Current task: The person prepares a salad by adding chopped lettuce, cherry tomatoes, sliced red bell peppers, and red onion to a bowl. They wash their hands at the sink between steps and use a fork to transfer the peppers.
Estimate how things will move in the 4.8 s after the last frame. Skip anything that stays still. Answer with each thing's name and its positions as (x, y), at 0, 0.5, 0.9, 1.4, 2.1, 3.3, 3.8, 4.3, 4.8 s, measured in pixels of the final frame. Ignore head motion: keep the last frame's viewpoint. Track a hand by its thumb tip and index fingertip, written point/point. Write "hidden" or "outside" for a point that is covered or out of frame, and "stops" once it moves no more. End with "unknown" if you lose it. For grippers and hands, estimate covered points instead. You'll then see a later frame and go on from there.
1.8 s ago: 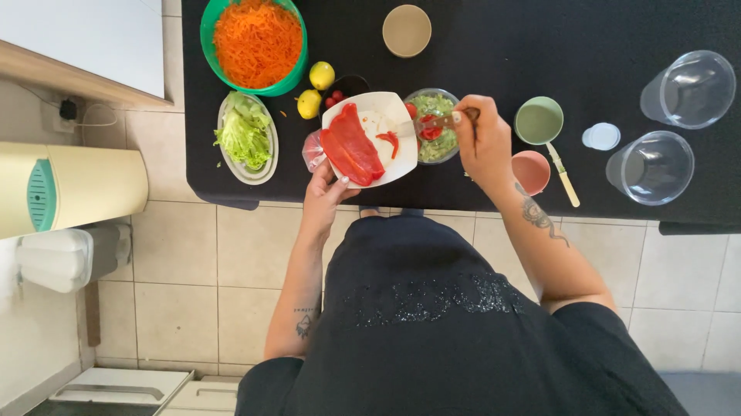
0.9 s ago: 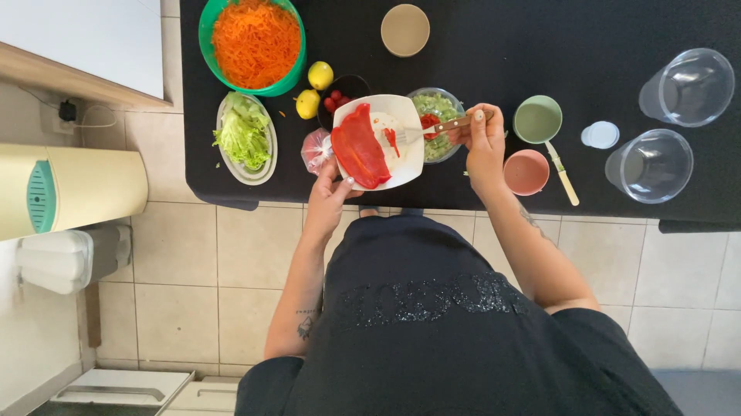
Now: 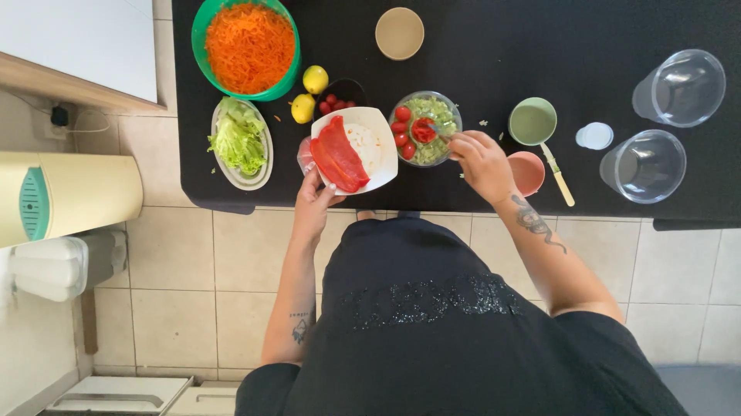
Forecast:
white square plate with red pepper: (354, 150) (355, 149) (353, 149) (353, 143) (342, 176) outside outside outside outside
fork with wooden handle: (445, 138) (440, 136) (437, 138) (455, 134) (494, 119) outside outside outside outside
left hand: (336, 183)/(321, 155) (336, 183)/(323, 155) (334, 183)/(320, 155) (332, 176)/(319, 149) (337, 223)/(319, 200) outside outside outside outside
right hand: (449, 153)/(448, 144) (448, 149)/(445, 141) (440, 153)/(439, 146) (470, 146)/(468, 139) (535, 120)/(530, 116) outside outside outside outside

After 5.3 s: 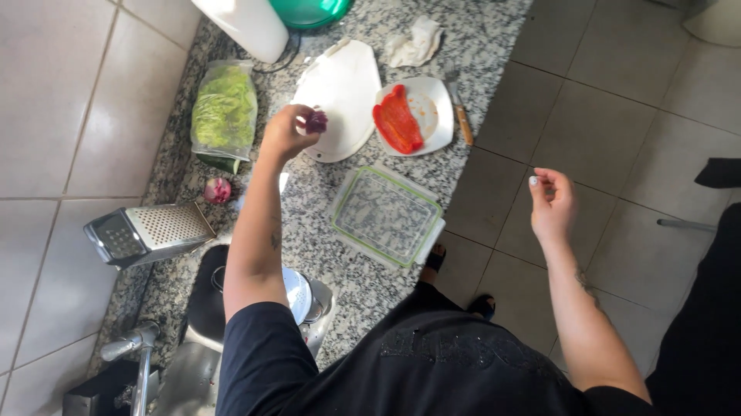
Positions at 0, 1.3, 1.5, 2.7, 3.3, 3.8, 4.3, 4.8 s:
red onion slices: (314, 121) outside outside outside outside outside outside outside
left hand: (320, 138)/(316, 114) outside outside outside outside outside outside outside
right hand: (533, 181)/(538, 173) outside outside outside outside outside outside outside

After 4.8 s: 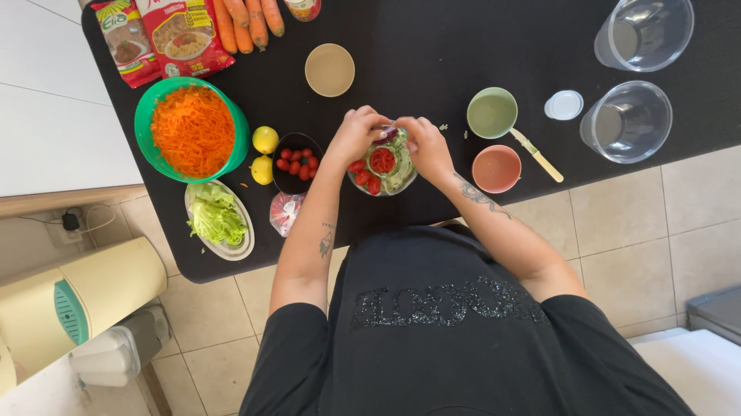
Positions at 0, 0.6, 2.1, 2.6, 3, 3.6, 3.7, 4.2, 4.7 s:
left hand: (385, 134)/(388, 124) (379, 141)/(386, 115) (358, 140)/(371, 125) (364, 132)/(378, 124) (382, 133)/(384, 126) (383, 130)/(382, 126) (382, 131)/(382, 126) (379, 130)/(380, 123) (364, 134)/(370, 122)
right hand: (408, 143)/(399, 125) (411, 142)/(392, 128) (383, 137)/(378, 129) (382, 134)/(380, 131) (389, 136)/(386, 130) (388, 134)/(388, 123) (388, 134)/(389, 123) (390, 133)/(389, 122) (397, 131)/(395, 123)

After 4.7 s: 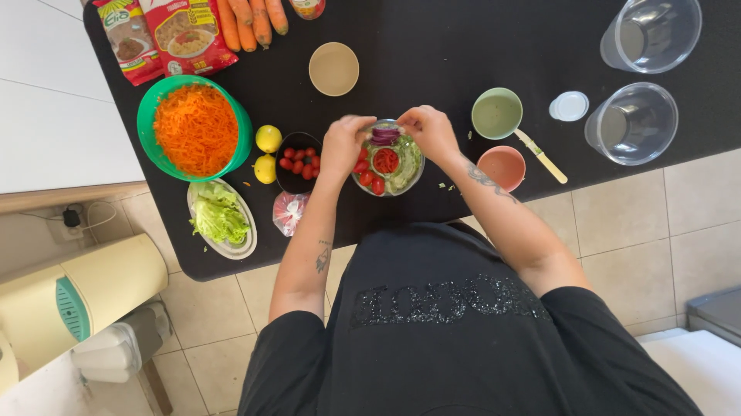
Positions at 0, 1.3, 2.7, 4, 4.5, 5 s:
knife with cream handle: (541, 156) (541, 156) outside outside outside outside
left hand: (368, 134)/(375, 122) (414, 178)/(418, 171) outside unknown
right hand: (402, 131)/(400, 123) (497, 197)/(499, 178) outside outside outside outside

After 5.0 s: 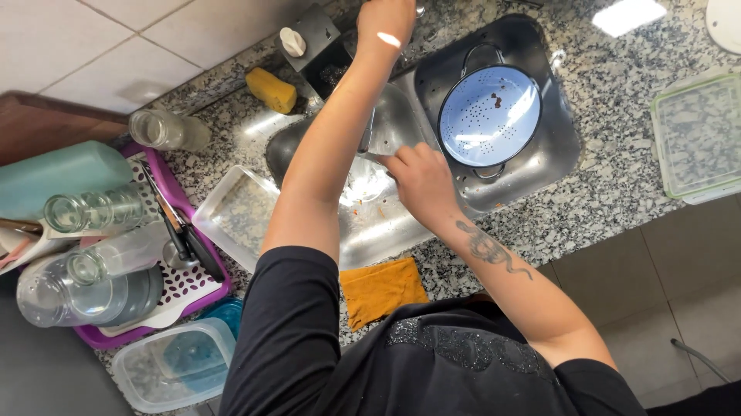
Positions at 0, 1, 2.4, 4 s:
knife with cream handle: (381, 159) (425, 278) outside hidden
right hand: (396, 167)/(384, 161) (444, 283)/(438, 275) outside outside

